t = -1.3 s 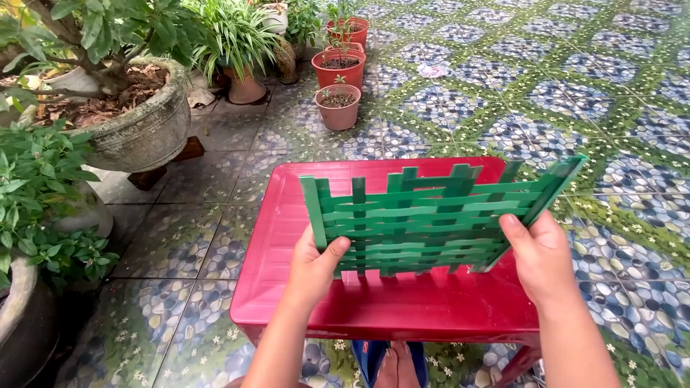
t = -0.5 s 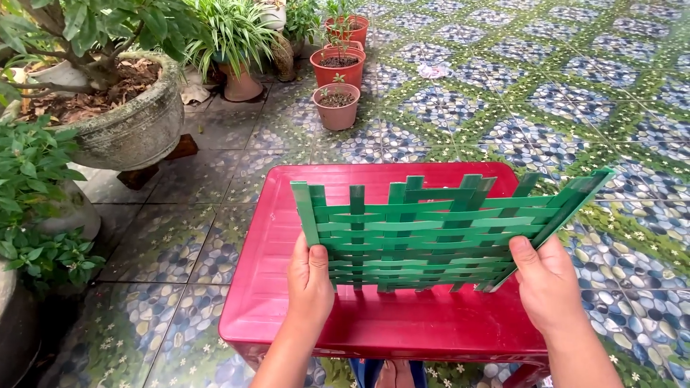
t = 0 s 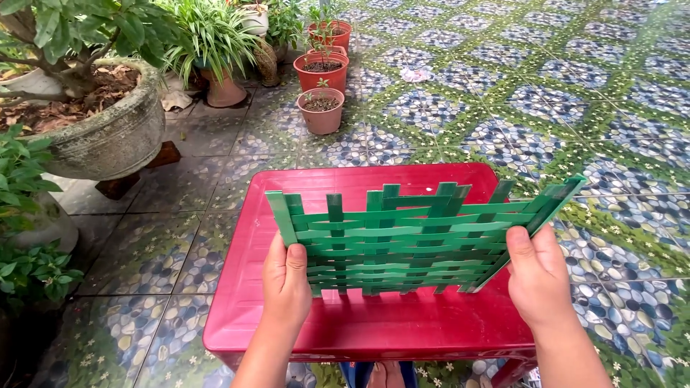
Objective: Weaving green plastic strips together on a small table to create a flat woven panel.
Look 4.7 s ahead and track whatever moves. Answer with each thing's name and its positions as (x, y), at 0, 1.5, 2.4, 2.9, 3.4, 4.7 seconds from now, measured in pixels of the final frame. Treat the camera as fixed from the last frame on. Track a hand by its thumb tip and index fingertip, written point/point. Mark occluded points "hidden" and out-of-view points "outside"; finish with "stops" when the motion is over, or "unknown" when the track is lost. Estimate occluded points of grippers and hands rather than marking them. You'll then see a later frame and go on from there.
green woven plastic panel: (401, 242) (407, 239) (412, 240) (413, 237) (411, 238) (418, 248)
left hand: (295, 243)/(309, 224) (293, 245)/(306, 223) (308, 272)/(322, 243) (287, 257)/(317, 227) (289, 257)/(297, 278) (288, 271)/(316, 233)
right hand: (517, 231)/(510, 206) (515, 231)/(510, 207) (503, 258)/(494, 223) (520, 251)/(502, 226) (533, 240)/(496, 217) (514, 267)/(498, 226)

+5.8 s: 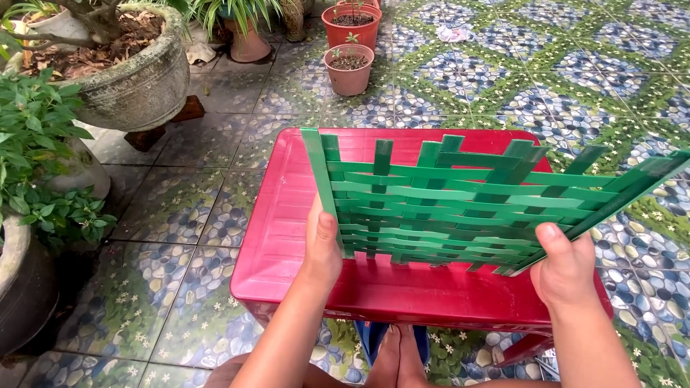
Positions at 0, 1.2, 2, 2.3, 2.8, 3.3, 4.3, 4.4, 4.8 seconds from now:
green woven plastic panel: (453, 211) (454, 214) (458, 222) (454, 224) (451, 222) (434, 204) (428, 215) stops
left hand: (324, 215)/(351, 175) (327, 199)/(345, 150) (341, 202)/(341, 130) (334, 201)/(330, 124) (315, 203)/(321, 131) (365, 218)/(364, 199) (362, 218)/(355, 198) (358, 212)/(350, 190) (364, 220)/(357, 194)
right hand: (543, 226)/(552, 191) (595, 197)/(583, 171) (598, 182)/(590, 150) (600, 177)/(593, 144) (623, 186)/(590, 144) (509, 209)/(503, 204) (495, 218)/(497, 217) (495, 219)/(496, 216) (490, 222)/(492, 219)

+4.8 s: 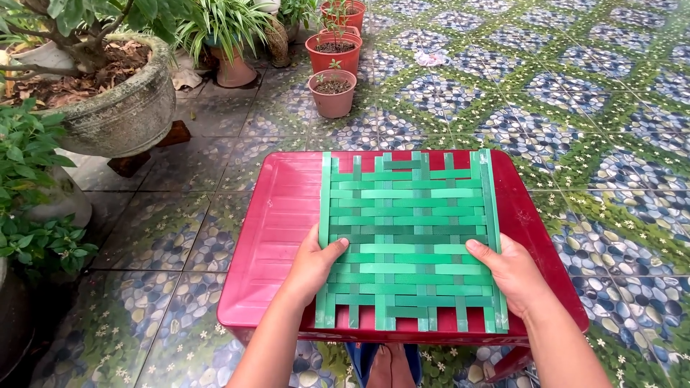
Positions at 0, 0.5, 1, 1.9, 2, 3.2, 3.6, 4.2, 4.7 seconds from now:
green woven plastic panel: (409, 237) (406, 234) (416, 202) (412, 242) stops
left hand: (349, 241)/(341, 215) (343, 239)/(335, 214) (336, 225)/(331, 196) (314, 211)/(308, 214) (314, 212)/(310, 212) (312, 215)/(306, 216) (312, 216)/(306, 218) (312, 216)/(305, 220) (294, 223)/(304, 188)
right hand: (470, 239)/(471, 236) (467, 236)/(468, 233) (489, 223)/(488, 210) (536, 212)/(539, 206) (536, 213)/(540, 205) (534, 215)/(538, 211) (533, 215)/(537, 209) (531, 213)/(536, 208) (527, 224)/(532, 189)

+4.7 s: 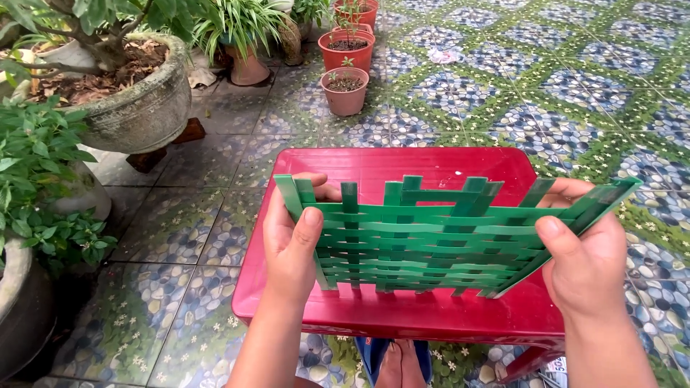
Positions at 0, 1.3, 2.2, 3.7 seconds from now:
green woven plastic panel: (427, 239) (432, 240) (432, 233) (409, 248)
left hand: (312, 214)/(321, 181) (288, 219)/(321, 175) (308, 241)/(336, 211) (308, 229)/(338, 219)
right hand: (546, 220)/(552, 185) (610, 225)/(552, 177) (538, 253)/(518, 215) (497, 252)/(485, 237)

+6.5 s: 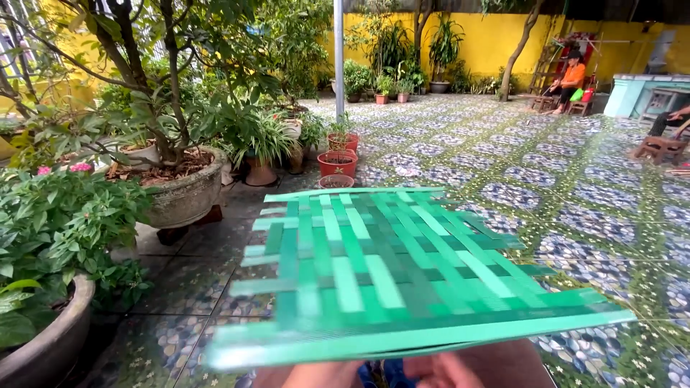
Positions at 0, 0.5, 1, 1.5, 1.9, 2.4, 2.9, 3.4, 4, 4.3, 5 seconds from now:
green woven plastic panel: hidden (503, 283) (476, 332) (411, 283) (412, 185) (428, 201) (425, 243) (449, 231) (412, 261) (417, 217) (434, 247)

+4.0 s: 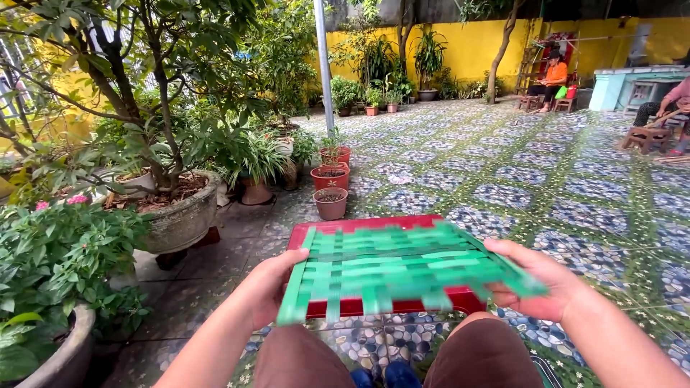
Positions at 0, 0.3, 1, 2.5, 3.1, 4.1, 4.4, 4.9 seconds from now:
green woven plastic panel: (394, 265) (395, 225) (408, 249) (400, 312) (399, 297) (399, 302) (395, 284) (400, 297)
left hand: (309, 251)/(322, 258) (302, 247)/(295, 268) (289, 261)/(294, 268) (328, 322)/(328, 309) (324, 322)/(333, 312) (328, 323)/(335, 313) (323, 323)/(331, 308) (329, 328)/(338, 315)
right hand: (487, 244)/(481, 256) (492, 245)/(505, 264) (535, 251)/(534, 270) (471, 322)/(477, 317) (471, 324)/(472, 312) (470, 324)/(456, 316) (467, 322)/(468, 314) (469, 319)/(458, 313)

